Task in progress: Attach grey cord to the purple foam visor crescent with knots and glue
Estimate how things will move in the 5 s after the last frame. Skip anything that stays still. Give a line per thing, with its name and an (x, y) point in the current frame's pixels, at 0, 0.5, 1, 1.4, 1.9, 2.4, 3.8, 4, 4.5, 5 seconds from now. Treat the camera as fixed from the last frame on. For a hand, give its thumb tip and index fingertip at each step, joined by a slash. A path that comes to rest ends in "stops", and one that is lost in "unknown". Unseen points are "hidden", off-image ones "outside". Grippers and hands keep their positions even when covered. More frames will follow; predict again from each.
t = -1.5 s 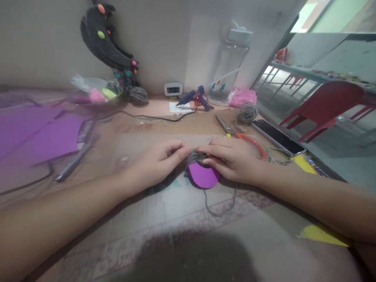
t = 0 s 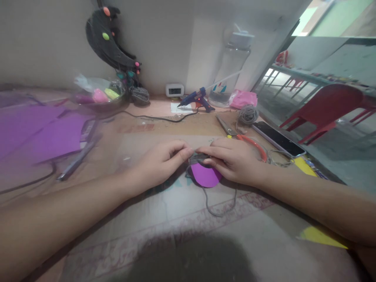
purple foam crescent: (206, 177) (207, 179) (206, 176) (206, 177) (213, 175) (212, 177) (212, 171) (212, 171) (208, 166) (202, 160)
small thread snips: (201, 157) (202, 158) (200, 158) (201, 157) (212, 130) (208, 132) (203, 135) stops
blue hot glue gun: (196, 98) (196, 98) (196, 98) (196, 98) (196, 98) (196, 98) (196, 99) (197, 99) (238, 96) (237, 149)
left hand: (193, 150)/(186, 164) (194, 152)/(185, 165) (193, 151)/(183, 164) (193, 150)/(183, 165) (192, 149)/(184, 164) (194, 148)/(186, 161) (192, 146)/(188, 159) (192, 146)/(187, 159) (190, 144)/(183, 157) (186, 139)/(179, 153)
right hand: (204, 162)/(197, 152) (204, 162)/(197, 154) (203, 162)/(197, 153) (203, 162)/(196, 155) (213, 133)/(207, 117) (209, 140)/(203, 131) (201, 106)/(203, 102) (198, 106)/(200, 103) (223, 112)/(219, 110) (221, 162)/(217, 158)

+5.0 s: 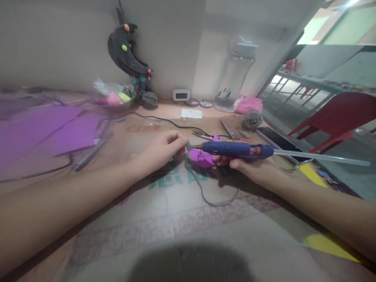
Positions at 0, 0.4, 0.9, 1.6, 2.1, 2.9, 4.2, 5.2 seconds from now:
blue hot glue gun: (237, 150) (232, 157) (229, 158) (228, 159) (228, 158) (229, 158) (230, 156) (212, 98)
right hand: (222, 162)/(219, 159) (218, 166)/(222, 162) (217, 166)/(222, 165) (216, 166)/(225, 166) (215, 166)/(225, 166) (216, 166)/(226, 167) (219, 161)/(233, 165) (209, 107)/(210, 103)

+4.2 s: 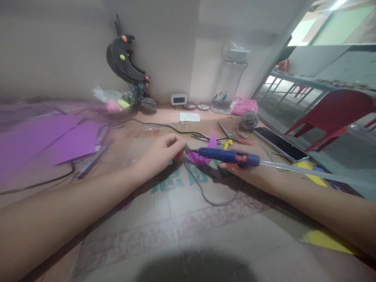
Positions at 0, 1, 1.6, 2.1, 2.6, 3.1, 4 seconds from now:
purple foam crescent: (200, 160) (207, 163) (208, 164) (202, 143) (204, 147) (201, 154) (207, 170)
grey cord: (210, 203) (212, 203) (211, 203) (207, 188) (187, 175) (190, 150) (199, 151)
blue hot glue gun: (228, 157) (209, 101) (202, 107) stops
left hand: (187, 141)/(182, 153) (190, 143)/(185, 155) (191, 143)/(185, 155) (180, 132)/(176, 144) (184, 134)/(180, 147) (185, 137)/(181, 148) (191, 148)/(187, 158)
right hand: (218, 162)/(232, 166) (206, 111)/(207, 106) (206, 109)/(208, 108) (211, 146)/(219, 153) (191, 180)/(195, 183) (199, 159)/(192, 153) (222, 143)/(209, 144)

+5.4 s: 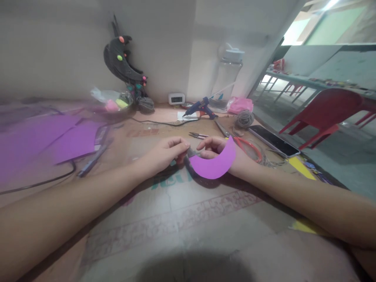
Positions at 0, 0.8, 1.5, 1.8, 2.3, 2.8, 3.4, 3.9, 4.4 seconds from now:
purple foam crescent: (215, 168) (225, 148) (219, 143) (208, 128) (212, 128) (205, 130) (201, 134) stops
grey cord: (193, 154) (199, 156) (200, 149) (194, 146) (198, 150) (196, 147) (193, 146) stops
left hand: (190, 145)/(185, 157) (195, 151)/(190, 159) (198, 153)/(193, 161) (192, 144)/(187, 151) (196, 151)/(192, 160) (196, 149)/(193, 158) (197, 150)/(191, 160) (195, 148)/(190, 156) (195, 147)/(189, 155)
right hand: (198, 154)/(199, 151) (204, 144)/(207, 148) (206, 156)/(199, 144) (212, 141)/(209, 144) (203, 144)/(207, 156) (200, 150)/(205, 159) (199, 154)/(204, 164) stops

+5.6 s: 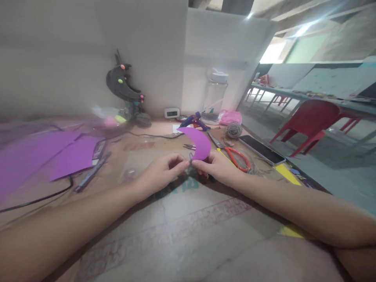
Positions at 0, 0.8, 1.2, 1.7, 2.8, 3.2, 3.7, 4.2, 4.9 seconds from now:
purple foam crescent: (201, 143) (203, 145) (185, 184) (183, 188) (186, 200) (187, 194) (185, 188) (184, 189) (184, 185)
grey cord: (192, 158) (187, 157) (191, 163) (190, 170) (193, 181) (192, 179) (191, 175) stops
small thread snips: (190, 146) (190, 146) (190, 146) (190, 146) (195, 155) (195, 149) (200, 144) (199, 142) (197, 157)
left hand: (189, 163)/(186, 171) (184, 154)/(179, 166) (185, 155)/(181, 165) (184, 155)/(179, 168) (189, 164)/(182, 178) (189, 164)/(185, 174) (188, 160)/(184, 170) (187, 161)/(184, 169) (185, 158)/(183, 166)
right hand: (190, 163)/(198, 169) (197, 160)/(198, 156) (201, 168)/(196, 166) (190, 171)/(190, 173) (200, 157)/(192, 152) (202, 152)/(194, 150) (201, 147)/(196, 146) (200, 147)/(195, 144) (201, 159)/(196, 157)

